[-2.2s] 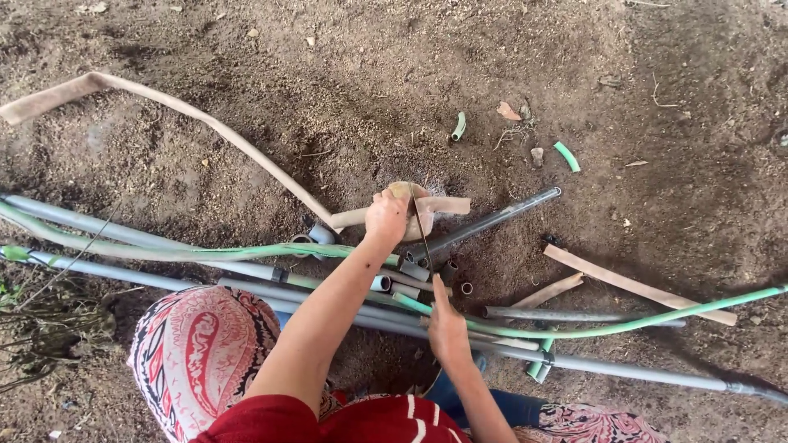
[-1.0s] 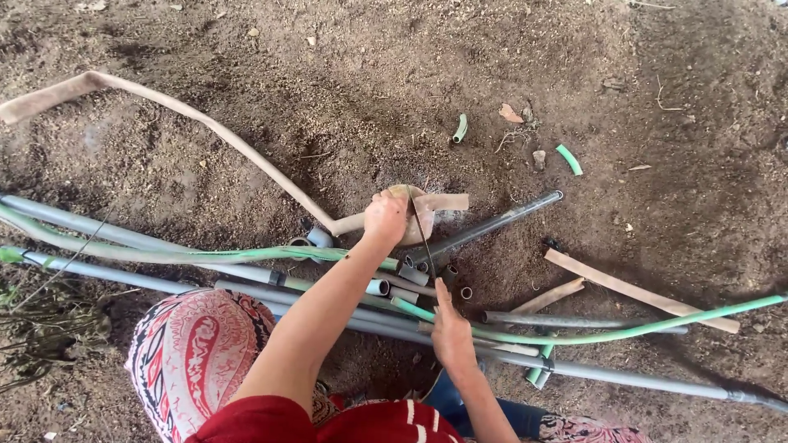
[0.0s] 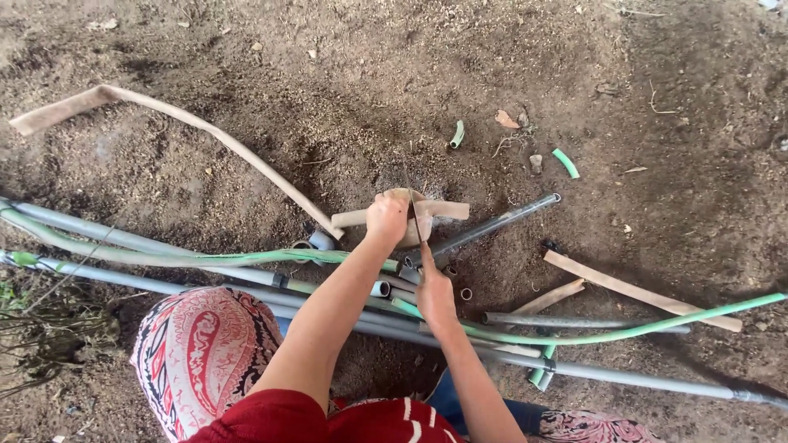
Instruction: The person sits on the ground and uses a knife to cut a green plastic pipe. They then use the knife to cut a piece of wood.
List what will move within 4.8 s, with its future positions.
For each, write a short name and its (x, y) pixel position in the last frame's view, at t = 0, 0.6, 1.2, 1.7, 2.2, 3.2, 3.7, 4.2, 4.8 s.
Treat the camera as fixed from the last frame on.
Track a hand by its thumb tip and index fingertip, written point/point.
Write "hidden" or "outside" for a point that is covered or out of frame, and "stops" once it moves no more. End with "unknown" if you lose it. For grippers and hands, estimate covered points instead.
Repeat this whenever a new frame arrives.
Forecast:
thin dark saw blade: (415, 217) (417, 236) (420, 235) (420, 237) (421, 237) (413, 211) (414, 223) (411, 201) (417, 227)
right hand: (429, 279)/(424, 242) (428, 316)/(432, 274) (434, 314)/(436, 271) (430, 321)/(435, 271) (435, 310)/(435, 268) (425, 272)/(421, 235) (428, 286)/(425, 252) (420, 257)/(417, 220) (434, 297)/(431, 261)

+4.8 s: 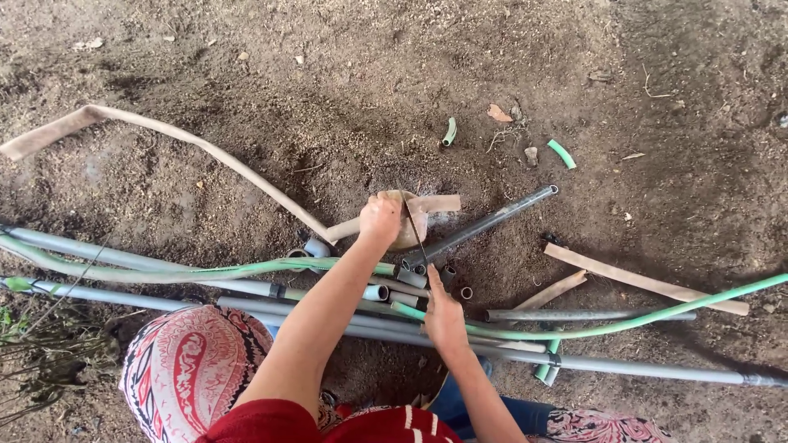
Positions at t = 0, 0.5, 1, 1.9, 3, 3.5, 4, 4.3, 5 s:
thin dark saw blade: (416, 233) (410, 210) (418, 238) (409, 216) (407, 210) (419, 241) (419, 238) (417, 229) (412, 215)
right hand: (436, 301)/(431, 266) (422, 264)/(417, 227) (435, 312)/(434, 273) (426, 279)/(420, 244) (423, 269)/(417, 234) (433, 310)/(433, 274) (436, 306)/(433, 269) (437, 288)/(431, 256) (428, 274)/(423, 241)

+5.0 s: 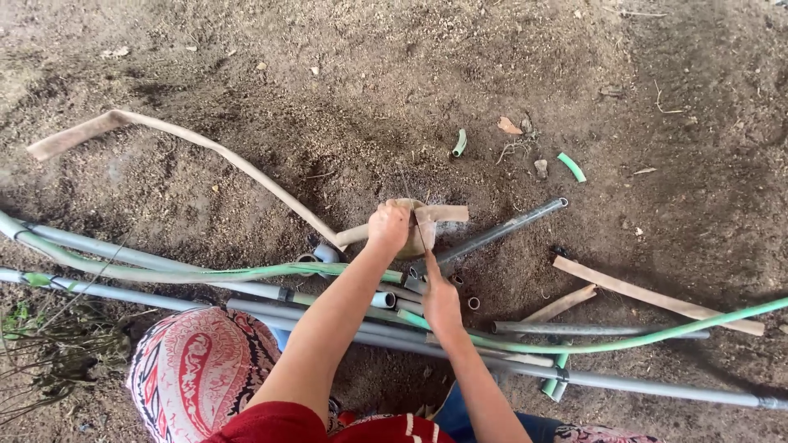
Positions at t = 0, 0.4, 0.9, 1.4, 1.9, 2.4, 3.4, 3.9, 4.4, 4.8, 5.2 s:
thin dark saw blade: (419, 224) (427, 249) (426, 245) (425, 248) (422, 245) (415, 215) (423, 244) (423, 243) (425, 247) (424, 246) (421, 241)
right hand: (434, 282)/(429, 250) (439, 321)/(440, 285) (438, 312)/(438, 278) (440, 308)/(438, 275) (439, 311)/(436, 276) (431, 270)/(425, 238) (441, 313)/(437, 278) (438, 308)/(434, 276) (439, 311)/(436, 279) (439, 311)/(437, 279) (441, 304)/(435, 271)

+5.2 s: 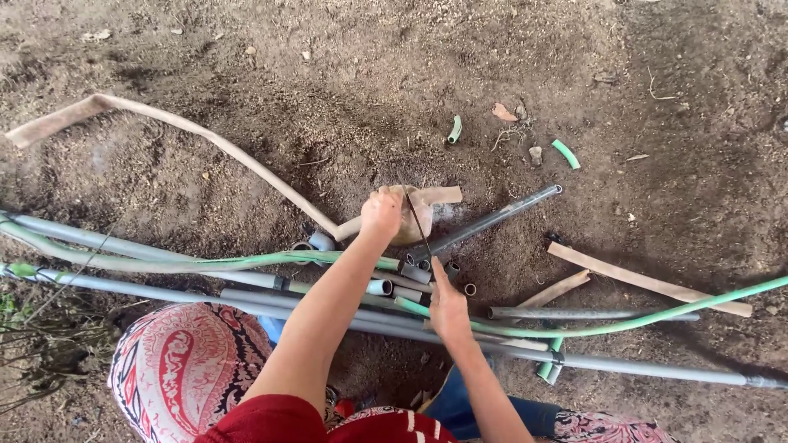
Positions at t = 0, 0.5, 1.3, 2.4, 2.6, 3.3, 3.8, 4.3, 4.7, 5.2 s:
thin dark saw blade: (420, 226) (423, 227) (419, 226) (490, 109) (471, 98) (435, 128) (433, 138) (431, 140) (429, 140) (425, 144)
short flat tan hose piece: (398, 206) (396, 204) (396, 202) (413, 115) (417, 99) (383, 80) (380, 85) (377, 89) stops
left hand: (393, 201)/(392, 201) (389, 199)/(388, 196) (393, 208)/(389, 200) (423, 111)/(421, 109) (427, 83)/(417, 90) (385, 63)/(382, 78) (383, 64)/(374, 83) (382, 64)/(371, 87) stops
right hand: (440, 290)/(434, 257) (444, 285)/(438, 255) (432, 289)/(432, 258) (507, 229)/(514, 184) (486, 217)/(492, 169) (461, 227)/(460, 186) (460, 246)/(463, 198) (457, 249)/(461, 203) stops

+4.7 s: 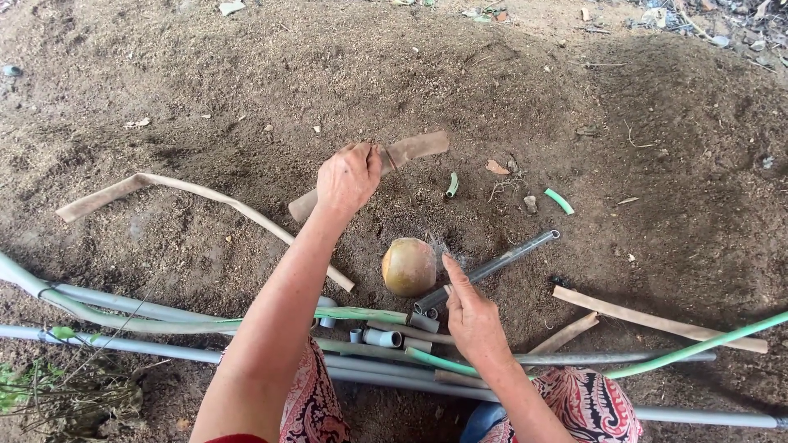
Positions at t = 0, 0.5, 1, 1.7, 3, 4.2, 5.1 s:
thin dark saw blade: (416, 203) (413, 206) (416, 203) (422, 205) (435, 220) (435, 245) (434, 264)
short flat tan hose piece: (369, 167) (370, 168) (373, 168) (383, 182) (390, 192) (397, 228) (406, 248)
left hand: (373, 148)/(366, 164) (375, 149)/(366, 165) (379, 149)/(373, 165) (393, 167)/(383, 177) (405, 175)/(394, 184) (418, 231)/(404, 218) (411, 258)/(410, 243)
right hand: (449, 295)/(448, 254) (445, 297)/(444, 256) (448, 286)/(444, 251) (450, 287)/(445, 251) (454, 302)/(453, 265) (458, 324)/(458, 290) (451, 332)/(447, 302)

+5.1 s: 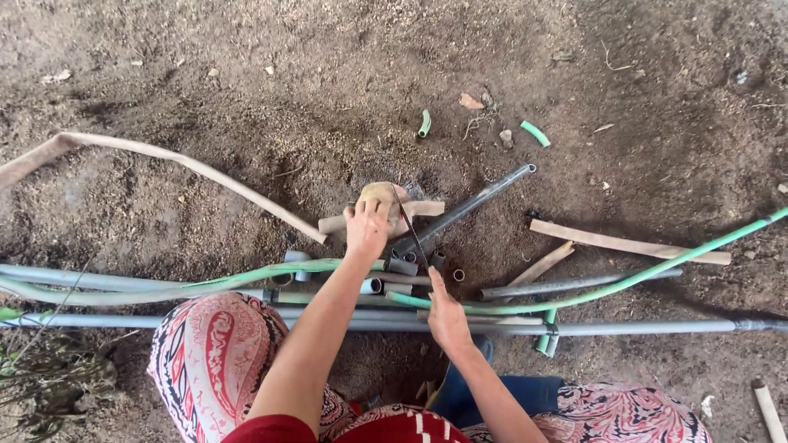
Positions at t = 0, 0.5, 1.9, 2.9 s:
short flat tan hose piece: (382, 214) (387, 203) (393, 208) (394, 205)

